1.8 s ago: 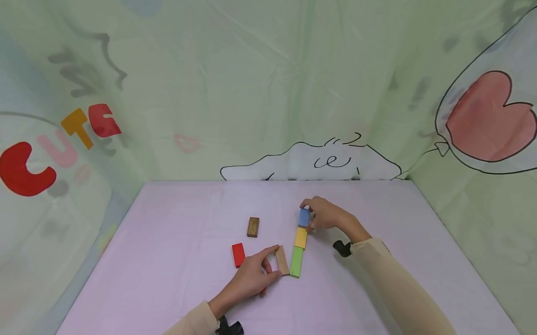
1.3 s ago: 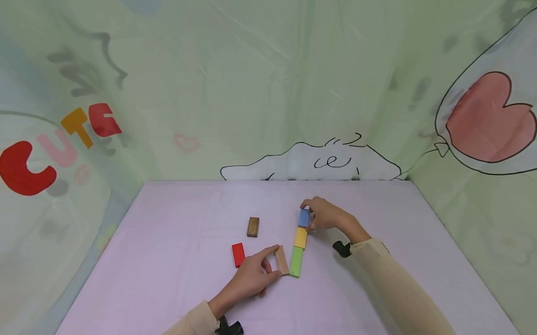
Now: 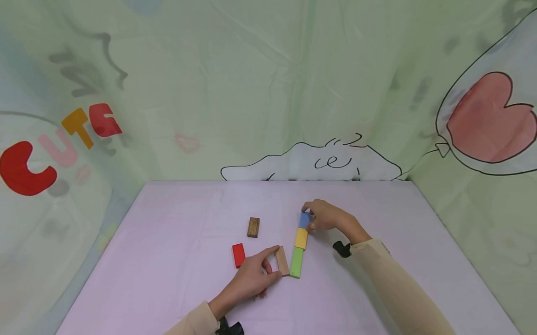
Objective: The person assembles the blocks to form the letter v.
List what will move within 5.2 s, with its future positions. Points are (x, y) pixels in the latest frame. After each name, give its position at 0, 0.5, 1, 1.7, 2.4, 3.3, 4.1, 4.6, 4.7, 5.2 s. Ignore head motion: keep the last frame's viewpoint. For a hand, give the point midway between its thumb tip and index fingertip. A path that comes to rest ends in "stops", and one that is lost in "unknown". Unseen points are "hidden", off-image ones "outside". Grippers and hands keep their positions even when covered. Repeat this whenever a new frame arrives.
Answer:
right hand: (317, 221) (316, 222) (317, 220) (315, 225) (312, 246) stops

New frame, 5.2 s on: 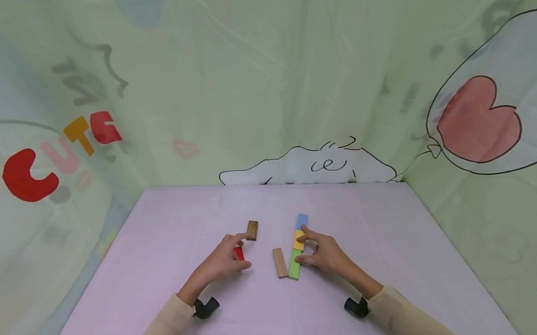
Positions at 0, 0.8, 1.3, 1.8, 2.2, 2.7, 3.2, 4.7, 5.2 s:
red block: (239, 254) (238, 257) (238, 257) (239, 257) (239, 254) (243, 243) (252, 240) (265, 234) (269, 233)
left hand: (265, 250) (252, 258) (252, 258) (253, 258) (253, 255) (258, 244) (266, 241) (280, 235) (283, 235)

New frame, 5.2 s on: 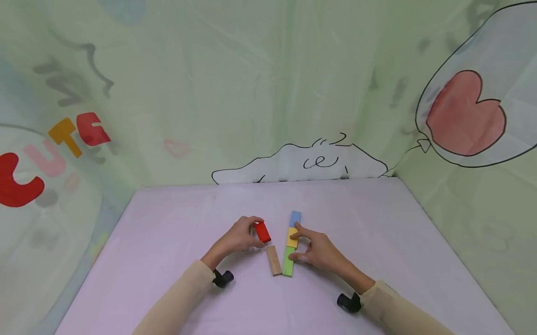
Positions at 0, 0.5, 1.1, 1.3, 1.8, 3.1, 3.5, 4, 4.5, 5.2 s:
left hand: (277, 233) (277, 235) (279, 236) (279, 237) (279, 238) (272, 231) (260, 229) stops

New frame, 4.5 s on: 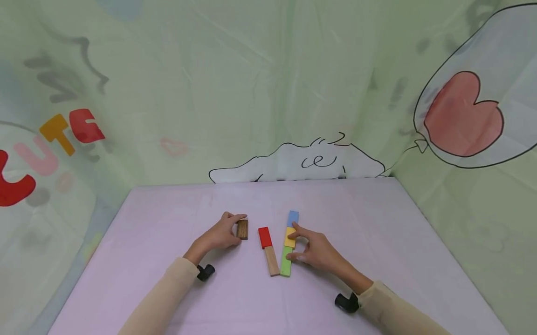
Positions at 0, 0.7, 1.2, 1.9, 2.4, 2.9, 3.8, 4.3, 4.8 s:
dark brown wooden block: (243, 229) (243, 229) (242, 229) (246, 224) (253, 219) (259, 216) stops
left hand: (256, 228) (255, 230) (255, 229) (260, 225) (266, 220) (272, 219) stops

